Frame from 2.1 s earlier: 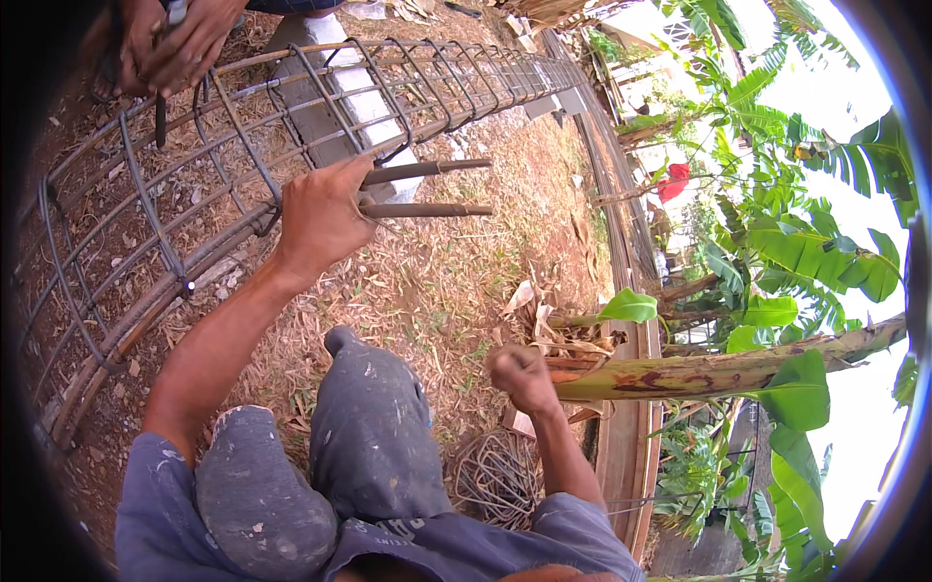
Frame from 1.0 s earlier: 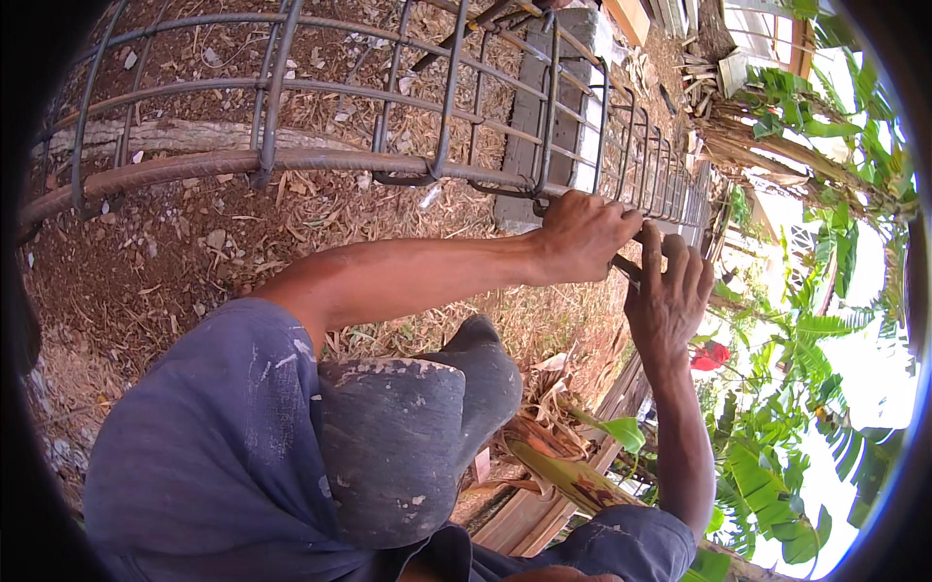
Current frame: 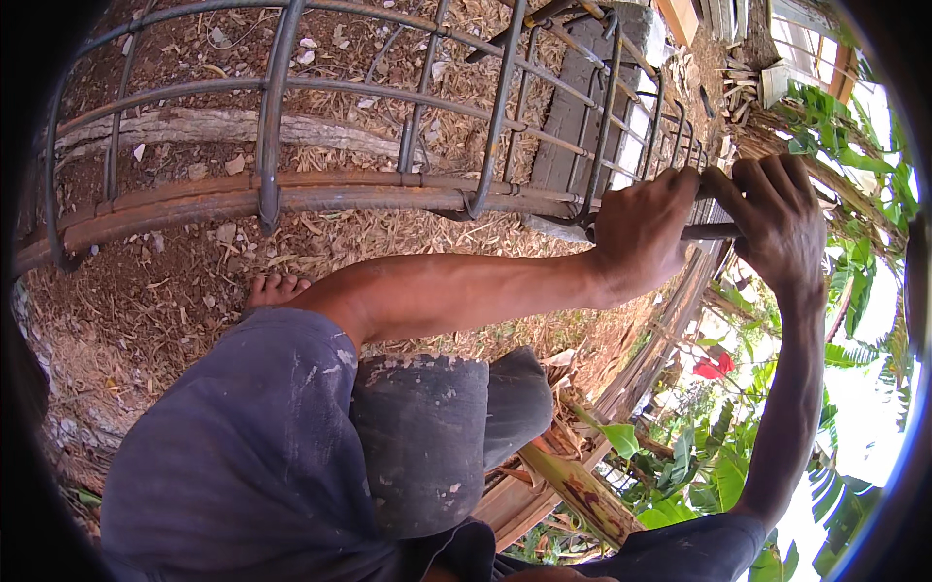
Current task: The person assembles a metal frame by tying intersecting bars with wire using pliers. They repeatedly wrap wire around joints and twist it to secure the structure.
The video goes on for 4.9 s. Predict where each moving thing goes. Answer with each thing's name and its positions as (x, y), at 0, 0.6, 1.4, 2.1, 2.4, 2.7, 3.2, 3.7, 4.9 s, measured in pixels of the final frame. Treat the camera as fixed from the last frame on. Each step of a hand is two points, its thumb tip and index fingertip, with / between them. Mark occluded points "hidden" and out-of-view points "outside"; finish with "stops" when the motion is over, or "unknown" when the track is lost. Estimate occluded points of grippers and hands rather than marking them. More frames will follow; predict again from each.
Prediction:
long steel pliers: (687, 215) (692, 243) (679, 275) (688, 205) (604, 312) (622, 309) (617, 312) (616, 302) (587, 333)
thin tie wire: hidden hidden hidden hidden hidden (673, 366) (690, 359) (626, 414) (541, 441)
left hand: (674, 228)/(683, 193) (681, 236)/(696, 221) (681, 263)/(701, 248) (677, 216)/(692, 180) (610, 330)/(640, 327) (638, 302)/(674, 293) (629, 309)/(625, 293) (592, 287)/(600, 284) (608, 311)/(627, 311)
right hand: (724, 205)/(717, 178) (734, 248)/(735, 208) (711, 323)/(717, 313) (708, 194)/(723, 176) (591, 347)/(582, 357) (627, 331)/(620, 338) (624, 320)/(608, 344) (613, 356)/(615, 356) (541, 440)/(517, 450)

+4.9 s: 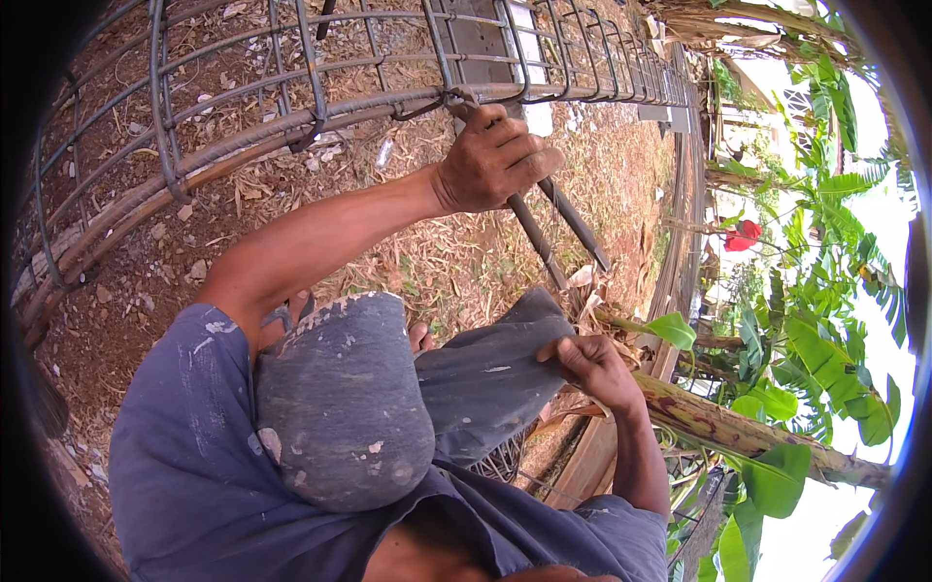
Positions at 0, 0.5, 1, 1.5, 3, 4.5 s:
long steel pliers: (536, 196) (530, 191) (579, 124) (582, 43) (571, 217) (479, 169)
thin tie wire: (561, 342) hidden hidden hidden hidden (456, 223)
left hand: (545, 166)/(562, 155) (543, 166)/(546, 159) (572, 110)/(572, 100) (561, 50)/(551, 28) (561, 214)/(564, 195) (439, 234)/(427, 233)
right hand: (557, 339)/(542, 363) (768, 370)/(702, 418) (589, 228)/(646, 118) (596, 10)/outside (576, 225)/(593, 216) (478, 229)/(462, 223)

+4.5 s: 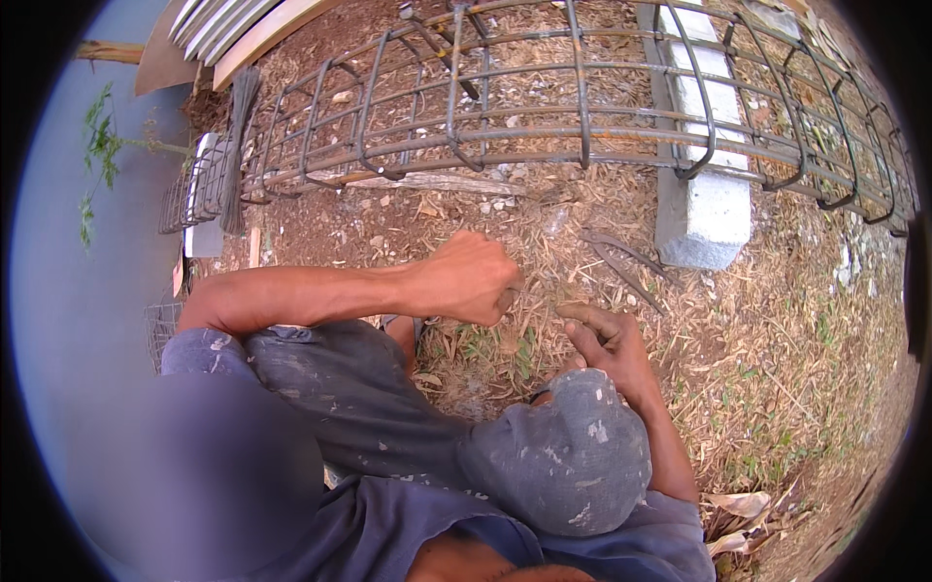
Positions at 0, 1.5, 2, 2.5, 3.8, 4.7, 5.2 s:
thin tie wire: (536, 303) (697, 242) (611, 110) (592, 111) (573, 139) (592, 137) (607, 143)
left hand: (496, 298)/(485, 290) (672, 153)/(646, 160) (586, 55)/(584, 46) (595, 80)/(595, 72) (558, 125)/(557, 130) (594, 129)/(589, 106) (587, 134)/(597, 130)
right hand: (569, 327)/(561, 312) (687, 335)/(689, 303) (617, 155)/(619, 138) (589, 135)/(582, 140) (574, 149)/(602, 156) (592, 152)/(605, 163) (606, 152)/(612, 156)

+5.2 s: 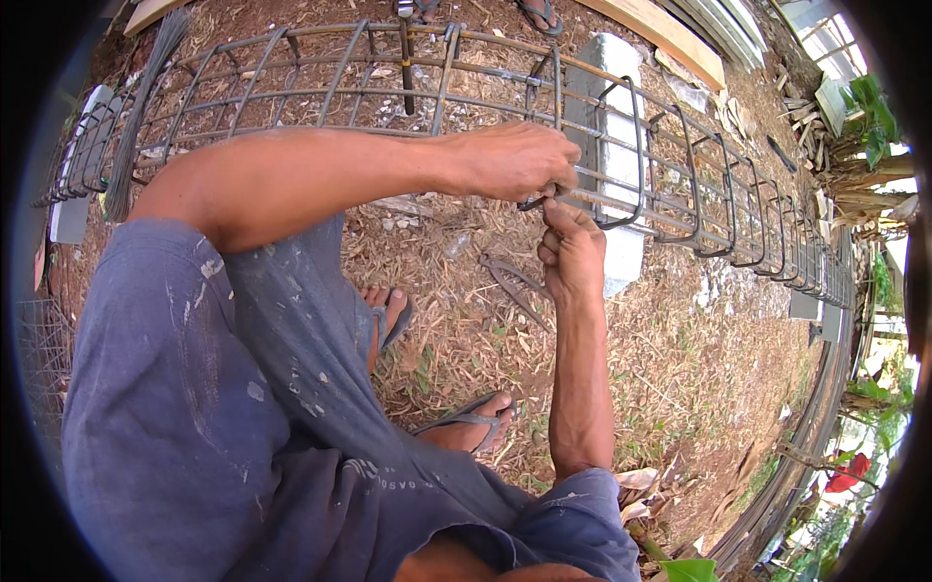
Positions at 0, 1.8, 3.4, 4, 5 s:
long steel pliers: (518, 287) (518, 287) (509, 284) (714, 383) (595, 235)
thin tie wire: (552, 196) (606, 282) (612, 340) (643, 299) hidden
left hand: (541, 187)/(550, 185) (550, 196)/(563, 186) (532, 326)/(561, 311) (601, 302)/(623, 281) (655, 256)/(650, 234)

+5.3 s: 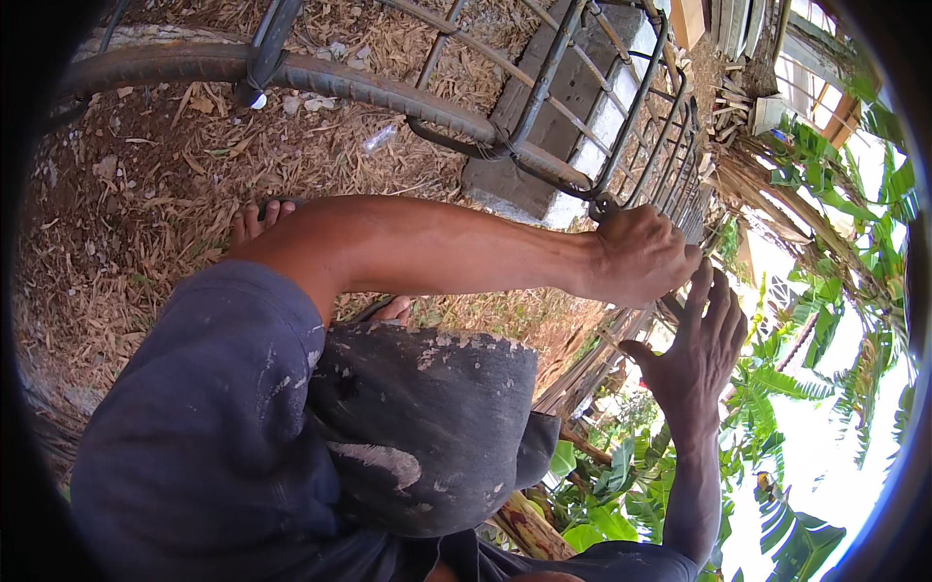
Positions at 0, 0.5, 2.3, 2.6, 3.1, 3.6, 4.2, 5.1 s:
long steel pliers: (658, 276) (703, 208) (628, 299) (657, 324) (658, 311) (685, 256) (627, 298) (670, 261)
thin tie wire: hidden hidden (687, 415) (664, 459) (583, 422) hidden hidden hidden
left hand: (653, 270)/(660, 256) (688, 228)/(696, 197) (636, 334)/(665, 336) (653, 314)/(644, 304) (660, 302)/(656, 301) (679, 253)/(702, 241) (621, 320)/(661, 329) (659, 253)/(681, 239)
right hand: (662, 309)/(692, 268) (713, 211)/(739, 195) (606, 378)/(601, 353) (637, 421)/(629, 420) (579, 428)/(574, 421) (712, 272)/(731, 250) (609, 340)/(603, 340) (687, 273)/(709, 256)

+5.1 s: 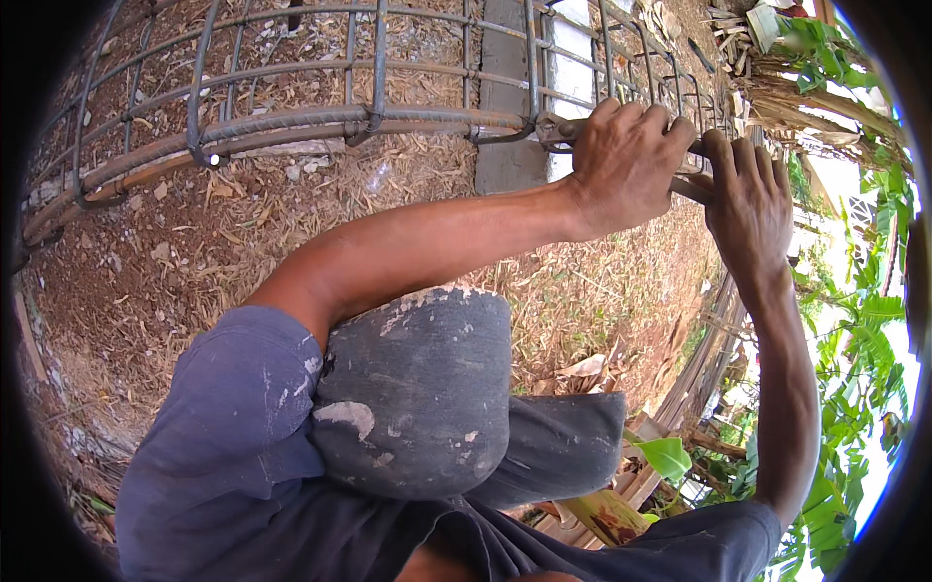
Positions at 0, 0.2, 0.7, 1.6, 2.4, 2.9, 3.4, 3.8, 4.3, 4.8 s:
long steel pliers: (663, 160) (648, 161) (571, 325) (561, 308) (643, 325) stops
thin tie wire: hidden hidden hidden (510, 323) (584, 189) (582, 106) (583, 113) (584, 123) (588, 125) (563, 136)
left hand: (662, 167)/(672, 137) (655, 166)/(655, 151) (526, 296)/(537, 284) (479, 320)/(501, 322) (613, 187)/(628, 147) (615, 90)/(593, 70) (628, 87)/(604, 89) (619, 118)/(606, 117) (629, 111)/(613, 119) (525, 157)/(556, 160)
right hand: (704, 175)/(714, 141) (697, 178)/(698, 162) (555, 352)/(546, 363) (548, 325)/(538, 306) (565, 213)/(556, 202) (575, 121)/(569, 112) (560, 138)/(555, 116) (560, 133)/(550, 116) (566, 143)/(554, 125) (569, 129)/(553, 126)

